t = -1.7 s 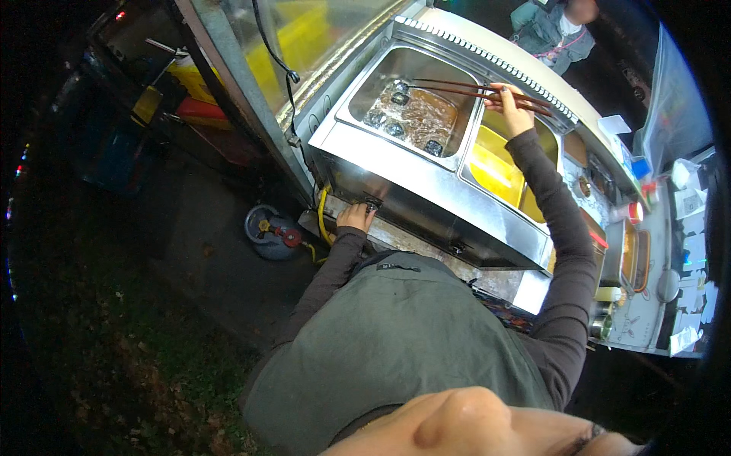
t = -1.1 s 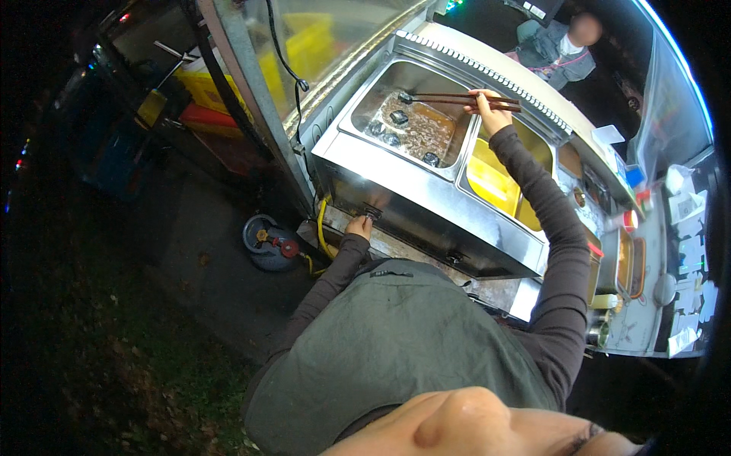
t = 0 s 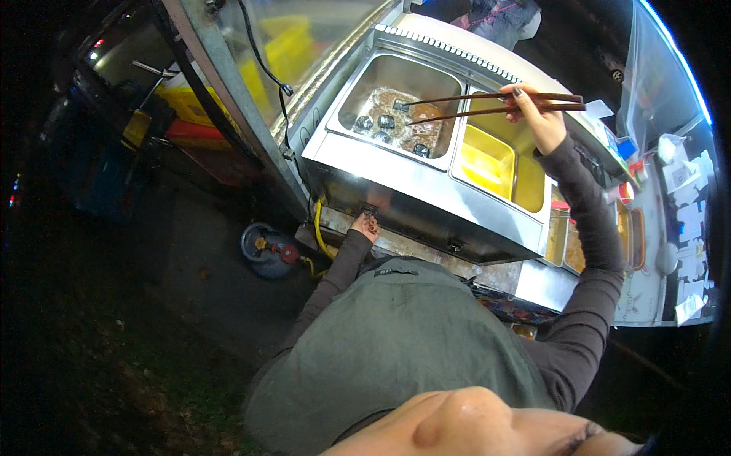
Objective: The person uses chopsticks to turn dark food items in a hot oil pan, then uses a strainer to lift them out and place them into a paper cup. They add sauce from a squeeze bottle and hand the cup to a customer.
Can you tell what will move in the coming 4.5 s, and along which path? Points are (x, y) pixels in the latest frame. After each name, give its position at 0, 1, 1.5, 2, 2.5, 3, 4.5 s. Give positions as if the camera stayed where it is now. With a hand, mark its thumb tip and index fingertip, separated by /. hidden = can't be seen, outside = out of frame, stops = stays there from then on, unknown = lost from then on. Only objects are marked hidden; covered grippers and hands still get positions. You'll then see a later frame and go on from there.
long brown chopsticks: (493, 104) (457, 98) (465, 97) (448, 128) (473, 117) (472, 96) (502, 107)
left hand: (361, 212)/(370, 217) (368, 221)/(362, 219) (353, 241)/(349, 234) (340, 260)/(337, 256) (333, 270)/(331, 269) (339, 261)/(339, 260) (361, 283)/(360, 282)
right hand: (518, 95)/(504, 92) (475, 94)/(466, 92) (485, 93)/(476, 91) (461, 122)/(448, 121) (488, 113)/(475, 108) (487, 92)/(474, 89) (498, 99)/(490, 103)

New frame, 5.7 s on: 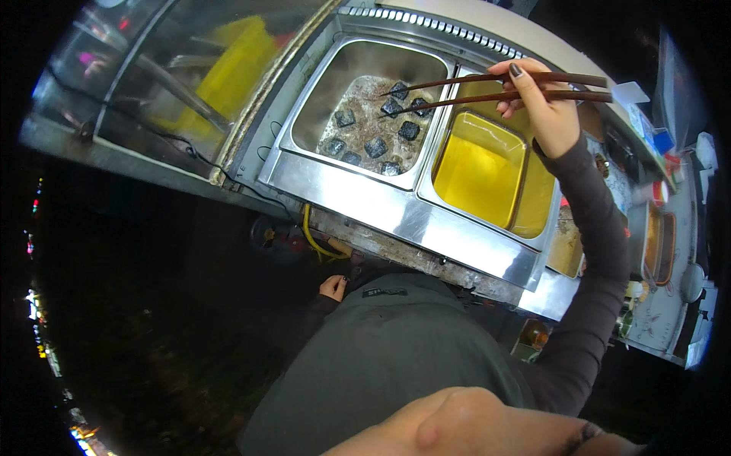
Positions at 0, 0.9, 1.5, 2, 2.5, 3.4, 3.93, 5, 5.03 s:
long brown chopsticks: (493, 88) (481, 98) (477, 119) (453, 100) (467, 114) (486, 82) (521, 105) (576, 185) (566, 171)
left hand: (344, 279)/(345, 277) (341, 283)/(342, 282) (343, 283)/(345, 283) (349, 281)/(350, 280) (349, 282)/(351, 280) (346, 276)/(347, 274) (351, 223)/(344, 223) (365, 231)/(364, 228) (369, 240)/(369, 237)
right hand: (517, 73)/(496, 71) (502, 82)/(478, 88) (476, 105)/(459, 109) (446, 87)/(434, 89) (471, 99)/(458, 106) (492, 60)/(478, 68) (586, 102)/(558, 89) (626, 251)/(621, 224) (633, 245)/(627, 217)

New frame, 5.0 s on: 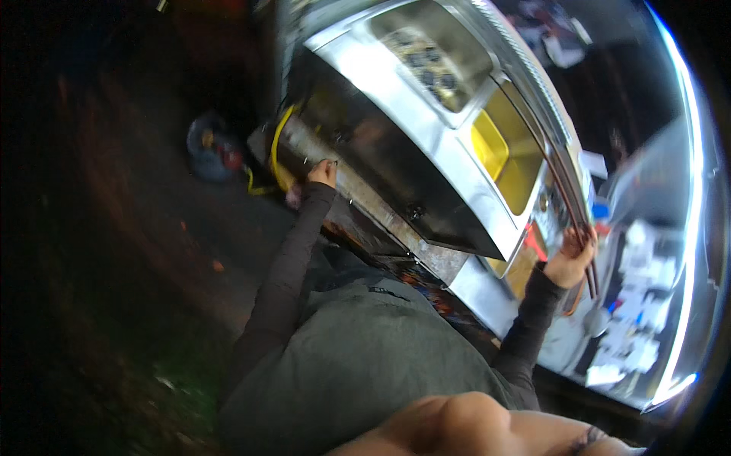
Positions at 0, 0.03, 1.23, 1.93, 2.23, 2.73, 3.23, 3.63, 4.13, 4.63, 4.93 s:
long brown chopsticks: (565, 188) (562, 176) (605, 171) (531, 97) (483, 83) (513, 97) (566, 211) (562, 212) (531, 184) (540, 215) (531, 186)
left hand: (332, 164)/(330, 162) (331, 174)/(330, 173) (324, 260)/(337, 270) (248, 235)/(255, 254) (272, 230)/(276, 250) (293, 239)/(283, 249) (311, 231)/(310, 240) (392, 256)/(389, 258) (495, 179)/(497, 171) (490, 136)/(483, 133) (518, 180)/(522, 174)
right hand: (592, 243)/(590, 226) (598, 240)/(595, 222) (619, 236)/(620, 215) (558, 117)/(547, 103) (500, 78)/(489, 72) (529, 94)/(516, 88) (576, 215)/(572, 202) (562, 222)/(566, 217) (527, 191)/(529, 187) (528, 228)/(535, 224) (523, 197)/(525, 194)

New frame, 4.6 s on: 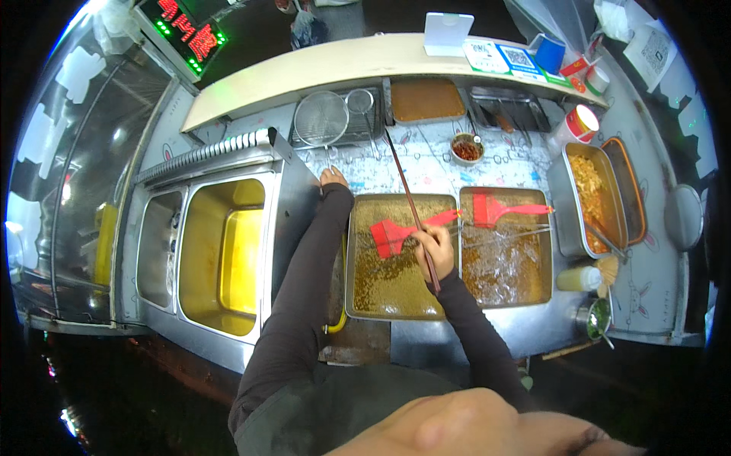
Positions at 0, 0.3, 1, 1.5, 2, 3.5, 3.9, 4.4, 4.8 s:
long brown chopsticks: (413, 211) (379, 185) (350, 191) (345, 198) stops
red and white paper cup: (583, 122) (583, 122) (583, 122) (583, 122) (583, 122) (580, 115) (586, 111) (601, 98) (510, 331)
left hand: (337, 164)/(331, 170) (363, 197)/(356, 188) (364, 330)/(363, 320) (365, 367)/(369, 363) (380, 381)/(383, 376) (443, 368)/(447, 362) (443, 370)/(447, 365) (444, 372)/(449, 367) (472, 347)/(469, 325)
right hand: (419, 241)/(416, 231) (387, 206)/(384, 201) (340, 217)/(343, 216) (354, 219)/(359, 216) (599, 133)/(598, 132) (583, 119)/(585, 115) (585, 121)/(587, 120) (605, 114)/(606, 113) (543, 331)/(540, 329)

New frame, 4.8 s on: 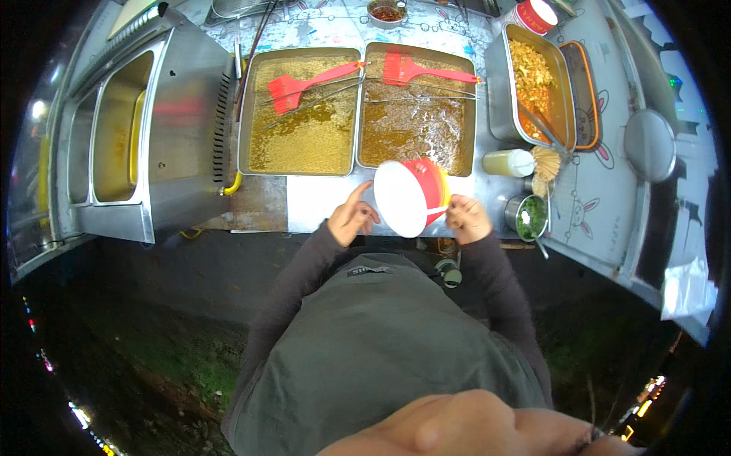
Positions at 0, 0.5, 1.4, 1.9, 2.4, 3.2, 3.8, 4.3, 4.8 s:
wire mesh strainer with steel handle: (238, 46) (238, 46) (238, 46) (238, 46) (238, 46) outside (212, 12) (48, 179) (56, 179)
red and white paper cup: (411, 196) (400, 204) hidden hidden hidden (363, 214) stops
left hand: (366, 209)/(367, 186) (376, 213)/(368, 191) (210, 267)/(213, 261) (202, 255)/(207, 252) (209, 255)/(214, 252) (208, 258)/(211, 254) (200, 267)/(198, 260) (180, 262)/(181, 258) (185, 259)/(187, 256)
right hand: (452, 204)/(449, 201) (434, 216)/(433, 209) (265, 29)/(270, 29) (273, 49)/(279, 48) (268, 24)/(275, 25) (273, 25)/(274, 30) (316, 93)/(312, 78) (114, 192)/(100, 162) (104, 150)/(97, 139)

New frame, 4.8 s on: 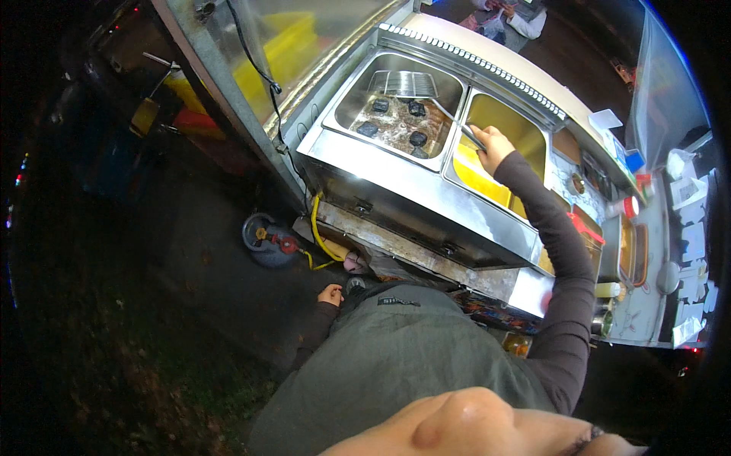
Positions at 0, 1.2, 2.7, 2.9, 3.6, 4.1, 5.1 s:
wire mesh strainer with steel handle: (413, 90) (415, 100) (420, 102) (418, 93) (418, 103) (419, 91) (398, 127)
batch of black tofu cubes: (399, 124) (399, 124) (399, 124) (399, 124) (390, 130) (383, 119) (366, 126)
left hand: (338, 290)/(340, 287) (341, 273)/(343, 270) (343, 280)/(344, 278) (343, 282)/(344, 280) (345, 285)/(347, 284) (341, 278)/(345, 276) (338, 278)/(340, 276)
right hand: (485, 149)/(473, 128) (485, 150)/(472, 135) (490, 152)/(479, 134) (484, 149)/(473, 129) (493, 123)/(483, 120) (484, 129)/(469, 125) (488, 167)/(468, 165)

